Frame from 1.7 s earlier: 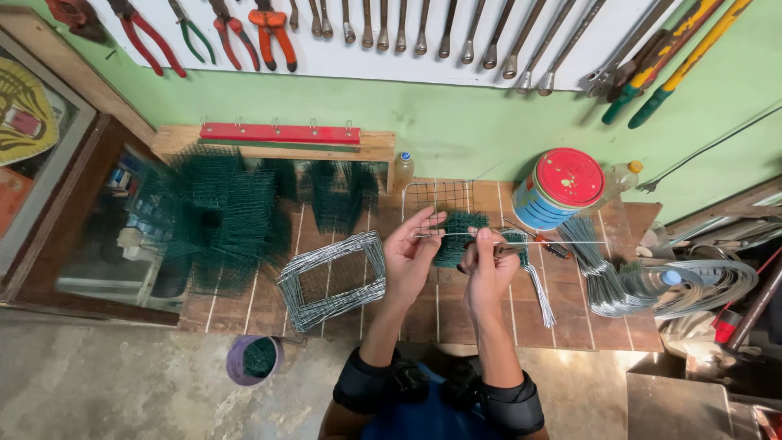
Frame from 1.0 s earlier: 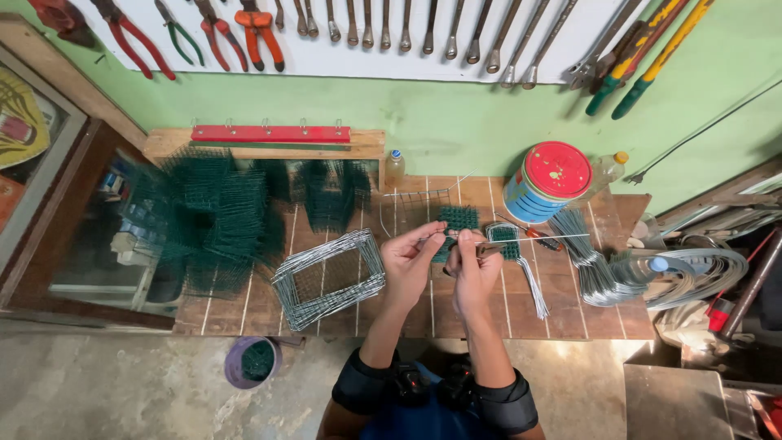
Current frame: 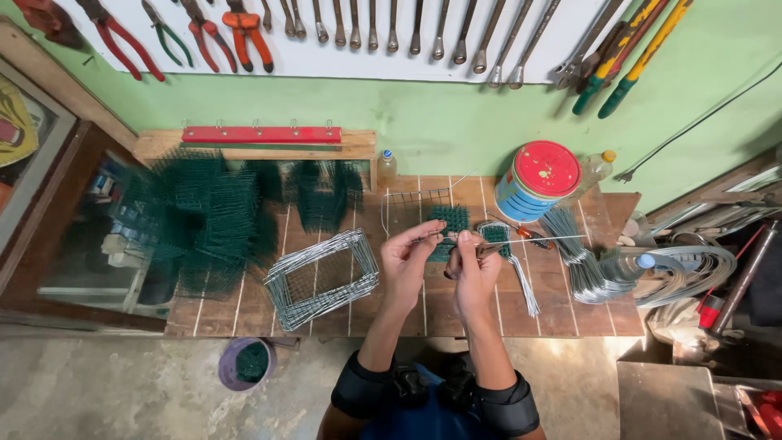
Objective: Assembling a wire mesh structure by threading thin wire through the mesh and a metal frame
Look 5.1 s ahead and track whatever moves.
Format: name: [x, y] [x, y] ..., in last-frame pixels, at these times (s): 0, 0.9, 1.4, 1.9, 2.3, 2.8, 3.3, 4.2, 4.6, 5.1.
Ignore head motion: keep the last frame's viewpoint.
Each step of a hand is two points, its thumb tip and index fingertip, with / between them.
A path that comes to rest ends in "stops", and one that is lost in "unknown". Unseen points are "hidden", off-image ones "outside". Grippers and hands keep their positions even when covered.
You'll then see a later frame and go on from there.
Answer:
bent wire frame with green mesh attached: [419, 213] [420, 202] [403, 204] [409, 201] [429, 229] [436, 244] [432, 250] [447, 241] [449, 244] [459, 241]
small red-handled pliers: [479, 252] [475, 243] [465, 242] [467, 239] [481, 233] [475, 241] [476, 253] [497, 239] [501, 242] [511, 244]
left hand: [433, 237]/[437, 221] [445, 237]/[443, 210] [429, 226]/[424, 208] [430, 231]/[421, 200] [408, 214]/[403, 192] [417, 215]/[425, 216] [419, 217]/[427, 224] [428, 219]/[432, 218] [433, 222]/[438, 222] [443, 229]/[444, 225]
right hand: [466, 235]/[452, 241] [468, 224]/[457, 239] [450, 225]/[443, 249] [455, 224]/[446, 235] [466, 222]/[461, 234] [449, 242]/[445, 232] [451, 254]/[445, 242] [476, 231]/[481, 227] [480, 233]/[486, 232] [490, 235]/[502, 234]

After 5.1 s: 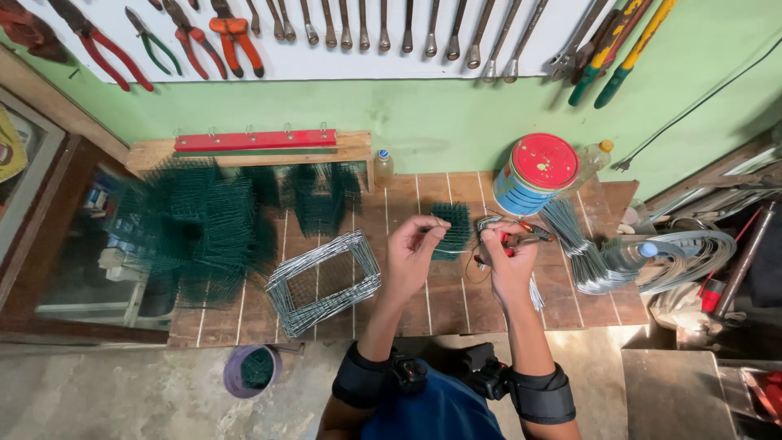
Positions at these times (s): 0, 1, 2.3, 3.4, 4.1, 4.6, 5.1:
bent wire frame with green mesh attached: [457, 241] [458, 241] [515, 245] [480, 231] stops
small red-handled pliers: [510, 242] [503, 251] [561, 255] [529, 257] [516, 261] [555, 270] [659, 282]
left hand: [440, 230]/[441, 226] [437, 232]/[438, 227] [489, 263]/[497, 238] [477, 258]/[472, 241] [473, 257]/[473, 235] [499, 256]/[497, 231] [593, 272]/[604, 256]
right hand: [489, 233]/[500, 232] [479, 256]/[481, 252] [534, 252]/[538, 251] [518, 257]/[527, 262] [510, 259]/[511, 259] [544, 270]/[548, 273] [651, 283]/[651, 271]

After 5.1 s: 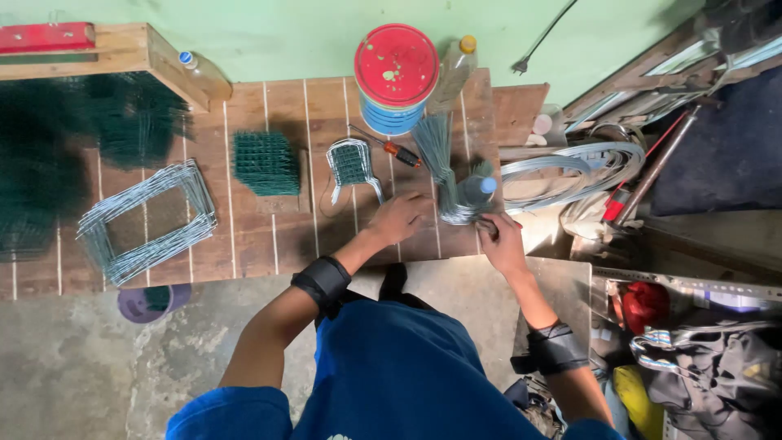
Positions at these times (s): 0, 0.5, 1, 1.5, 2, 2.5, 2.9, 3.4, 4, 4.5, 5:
bent wire frame with long tail: hidden hidden hidden [467, 234] [312, 213] [162, 229] [114, 227] [93, 201] [71, 178] [87, 173] [103, 188]
small green mesh square: hidden hidden hidden hidden hidden hidden hidden [245, 178] [278, 166] [262, 158] [165, 173]
small red-handled pliers: [489, 227] [509, 220] [508, 234] [520, 248] [389, 232] [316, 192] [274, 177] [279, 170] [300, 169] [289, 169] [189, 177]
left hand: [420, 219]/[435, 201] [449, 213]/[451, 210] [469, 225]/[474, 219] [463, 247]/[467, 238] [322, 232]/[320, 222] [163, 247]/[157, 237] [108, 246]/[105, 239] [85, 229]/[82, 221] [70, 213]/[71, 204] [70, 184]/[72, 171] [71, 205]/[78, 187]
right hand: [481, 228]/[483, 215] [494, 227]/[493, 212] [501, 235]/[499, 221] [511, 244]/[505, 231] [388, 235]/[362, 211] [298, 205]/[295, 169] [257, 207]/[262, 145] [262, 201]/[264, 145] [282, 192]/[284, 134] [280, 173]/[273, 170] [204, 185]/[196, 171]

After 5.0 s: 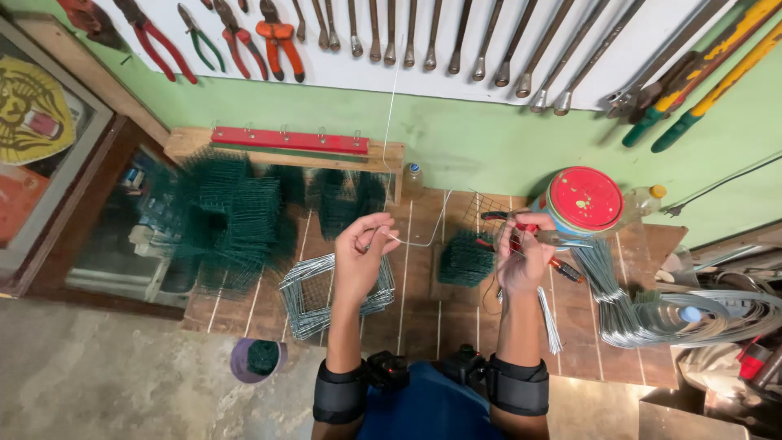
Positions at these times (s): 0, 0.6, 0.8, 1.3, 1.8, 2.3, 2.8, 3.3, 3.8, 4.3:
bent wire frame with long tail: [412, 220] [447, 228] [445, 230] [450, 237] [450, 233] [444, 235] [441, 230] [437, 235] [471, 251] [458, 239]
small green mesh square: [489, 218] [457, 268] [455, 272] [457, 275] [455, 273] [453, 274] [453, 270] [471, 252] [466, 245] [455, 232]
small red-handled pliers: [513, 224] [489, 255] [494, 251] [498, 253] [494, 254] [490, 255] [485, 254] [522, 253] [512, 251] [500, 246]
left hand: [385, 228]/[389, 216] [418, 236]/[417, 212] [421, 240]/[417, 217] [427, 250]/[427, 230] [423, 244]/[424, 224] [418, 246]/[424, 231] [413, 238]/[419, 223] [406, 233]/[411, 217] [435, 249]/[446, 234] [426, 249]/[428, 214]
right hand: [526, 232]/[524, 220] [463, 248]/[455, 247] [468, 247]/[458, 248] [474, 247]/[464, 248] [470, 250]/[460, 251] [466, 250]/[456, 251] [461, 251]/[453, 245] [498, 254]/[507, 241] [487, 235]/[495, 240] [471, 233]/[482, 238]

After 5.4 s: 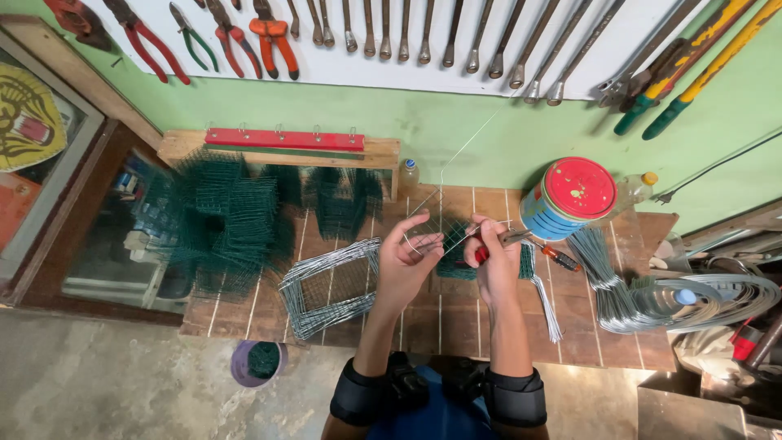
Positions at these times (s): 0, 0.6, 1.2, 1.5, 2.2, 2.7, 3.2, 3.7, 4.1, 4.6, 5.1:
small red-handled pliers: [496, 244] [489, 248] [485, 245] [486, 248] [484, 250] [493, 256] [493, 253] [493, 256] [495, 258] [495, 258] [497, 265]
left hand: [441, 250]/[429, 216] [437, 251]/[428, 211] [437, 252]/[417, 205] [438, 252]/[418, 205] [438, 255]/[420, 209] [442, 261]/[426, 212] [443, 262]/[427, 213] [444, 262]/[428, 211] [445, 264]/[432, 211] stops
right hand: [488, 222]/[476, 219] [477, 226]/[461, 224] [466, 236]/[455, 237] [467, 238]/[458, 242] [466, 241]/[458, 245] [471, 252]/[464, 245] [473, 252]/[468, 239] [474, 258]/[469, 243] [475, 259]/[470, 245] [473, 261]/[467, 248] [475, 253]/[468, 249]

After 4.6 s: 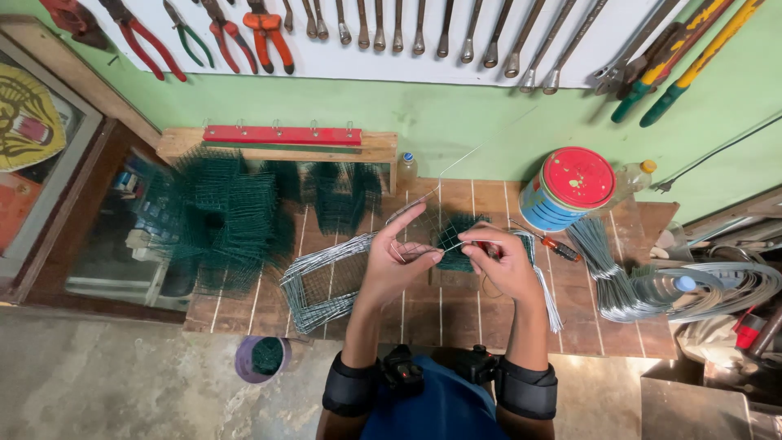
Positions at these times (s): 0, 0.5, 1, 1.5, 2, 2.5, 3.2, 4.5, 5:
bent wire frame with long tail: [439, 221] [439, 224] [439, 227] [430, 220] [433, 222] [427, 217] [424, 214] [427, 222] [444, 232]
small green mesh square: [440, 222] [440, 225] [441, 228] [434, 225] [433, 225] [427, 220] [424, 217] [427, 225] [445, 234]
small red-handled pliers: [487, 249] [490, 256] [492, 256] [493, 248] [489, 248] [478, 238] hidden hidden [493, 224]
left hand: [435, 257]/[422, 205] [437, 260]/[425, 206] [435, 259]/[428, 209] [431, 252]/[413, 204] [434, 253]/[421, 208] [432, 248]/[412, 201] [430, 244]/[410, 200] [432, 252]/[413, 205] [433, 258]/[431, 218]
right hand: [466, 252]/[459, 239] [467, 244]/[461, 241] [470, 247]/[464, 244] [467, 243]/[468, 240] [464, 242]/[462, 237] [461, 236]/[460, 227] [459, 229]/[461, 236] [458, 239]/[464, 242] [458, 254]/[476, 237]

